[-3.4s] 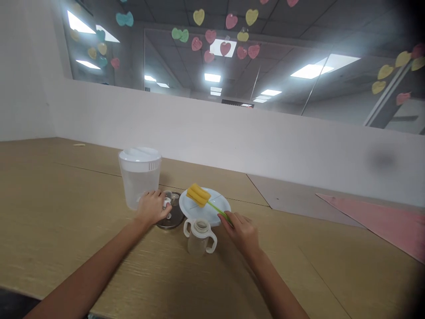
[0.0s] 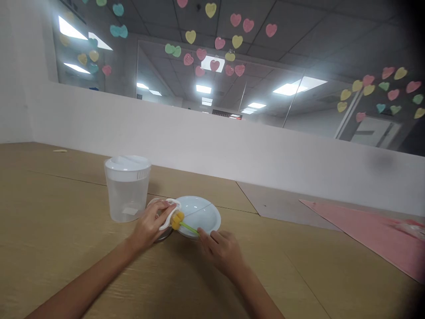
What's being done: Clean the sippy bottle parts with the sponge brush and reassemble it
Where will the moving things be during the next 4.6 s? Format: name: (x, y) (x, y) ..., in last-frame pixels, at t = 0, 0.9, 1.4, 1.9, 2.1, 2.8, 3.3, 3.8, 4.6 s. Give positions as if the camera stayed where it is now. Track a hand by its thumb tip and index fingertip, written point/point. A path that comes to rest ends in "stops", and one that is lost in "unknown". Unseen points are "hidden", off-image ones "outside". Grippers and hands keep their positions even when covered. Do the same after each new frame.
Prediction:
yellow sponge brush with green handle: (185, 226) (198, 218) (233, 208) (224, 220) (224, 218) (221, 212) stops
clear sippy bottle with white handles: (163, 217) (168, 204) (172, 186) (183, 249) (190, 251) stops
thin wire straw brush: (197, 210) (197, 210) (197, 210) (197, 210) (197, 210) (197, 210) (188, 212) (190, 210) (199, 191)
left hand: (170, 217)/(177, 205) (170, 206)/(182, 197) (180, 189)/(186, 182) (188, 255)/(181, 219) (192, 264)/(189, 230) (160, 210)/(163, 207) (164, 222)/(163, 220) (164, 215)/(163, 217) (170, 208)/(169, 208)
right hand: (205, 235)/(199, 230) (215, 227)/(218, 226) (240, 217)/(242, 224) (230, 229)/(231, 234) (230, 228)/(231, 234) (222, 209)/(219, 206) (198, 208)/(198, 210) (200, 202)/(200, 207) (200, 189)/(198, 193)

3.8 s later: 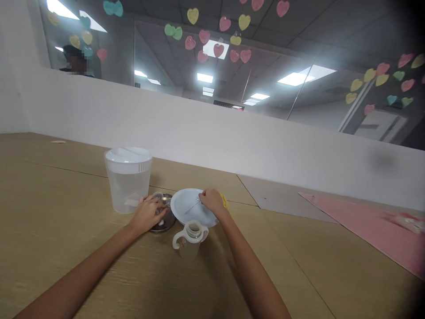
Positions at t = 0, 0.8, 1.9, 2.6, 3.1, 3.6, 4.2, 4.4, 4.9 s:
thin wire straw brush: (196, 204) (206, 186) (221, 175) (209, 180) (199, 185) (193, 201) (190, 214) hidden hidden
clear straw insert with round top: (161, 206) (168, 205) (180, 216) (183, 212) (185, 213) stops
left hand: (167, 208)/(166, 209) (173, 201)/(172, 201) (185, 219)/(186, 219) (186, 214)/(190, 215) (187, 215)/(190, 217) stops
right hand: (203, 195)/(202, 200) (203, 182)/(201, 186) (215, 176)/(209, 168) (204, 183)/(211, 151) (196, 190)/(187, 186) (193, 202)/(186, 208) (185, 203)/(183, 211) (182, 210)/(186, 224) (184, 209)/(186, 219)

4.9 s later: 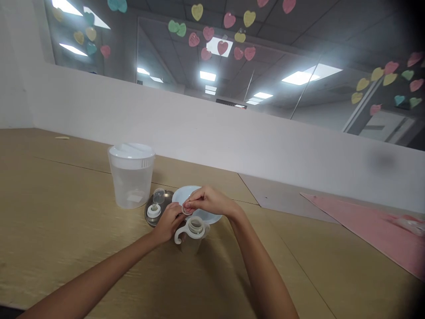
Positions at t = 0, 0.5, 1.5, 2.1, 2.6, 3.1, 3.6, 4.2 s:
thin wire straw brush: hidden hidden hidden (189, 196) (197, 190) (222, 181) (204, 199) hidden
clear straw insert with round top: (187, 210) (187, 211) (183, 207) (186, 205) (188, 204) (188, 206) (188, 208) (190, 200)
left hand: (190, 211)/(192, 216) (189, 211)/(190, 216) (188, 209)/(188, 213) (187, 206)/(190, 210) (188, 206)/(191, 210) (187, 209)/(188, 214) (187, 208)/(189, 213) (186, 208)/(188, 201)

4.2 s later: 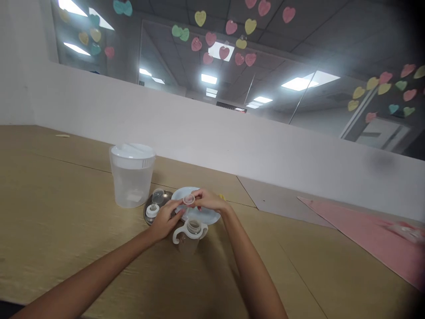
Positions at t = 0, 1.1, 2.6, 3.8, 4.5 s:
clear straw insert with round top: (189, 200) (196, 183) (201, 208) (196, 225) (196, 225)
white screw collar with clear nipple: (153, 210) (153, 210) (153, 210) hidden (182, 202)
left hand: (184, 208)/(187, 201) (193, 236)/(196, 218) (193, 236)/(196, 219) (156, 205)/(162, 205) (174, 207)/(175, 204)
right hand: (187, 207)/(186, 207) (195, 188)/(195, 192) (199, 217)/(202, 214) (206, 209)/(199, 200) (176, 211)/(174, 198)

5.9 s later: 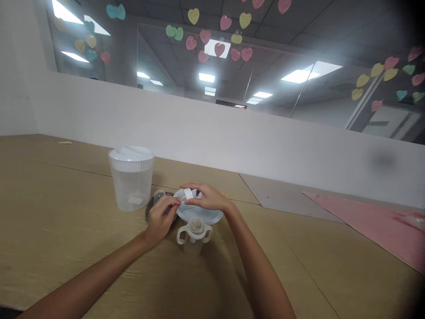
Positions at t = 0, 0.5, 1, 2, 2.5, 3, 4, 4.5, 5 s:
white screw collar with clear nipple: (188, 194) (191, 195) (193, 197) (207, 194) (196, 214) (200, 221) (199, 226) stops
left hand: (177, 204)/(180, 205) (176, 205)/(182, 208) (174, 207)/(183, 211) (196, 241)/(195, 209) (195, 240)/(197, 220) stops
right hand: (186, 202)/(179, 186) (188, 204)/(183, 179) (190, 207)/(182, 189) (202, 201)/(190, 195) (200, 215)/(187, 208) (202, 218)/(194, 215) (203, 219)/(196, 221) (188, 218)/(207, 218) (200, 226)/(192, 208)

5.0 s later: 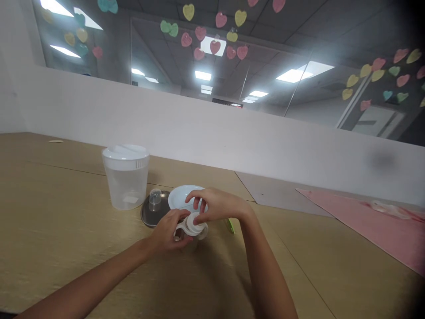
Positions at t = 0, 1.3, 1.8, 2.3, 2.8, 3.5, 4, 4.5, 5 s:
clear dome bottle cap: (155, 199) (155, 199) (155, 199) (155, 199) (154, 197) (186, 191) (193, 212) stops
left hand: (190, 237)/(191, 215) (189, 236)/(192, 208) (193, 239)/(189, 205) (163, 196)/(167, 194) (161, 198)/(159, 193) (173, 211)/(168, 193) (189, 237)/(190, 217) stops
right hand: (195, 223)/(188, 206) (188, 211)/(186, 204) (185, 223)/(190, 214) (183, 225)/(191, 214) (182, 222)/(190, 207) (178, 203)/(178, 185) (194, 223)/(186, 211) stops

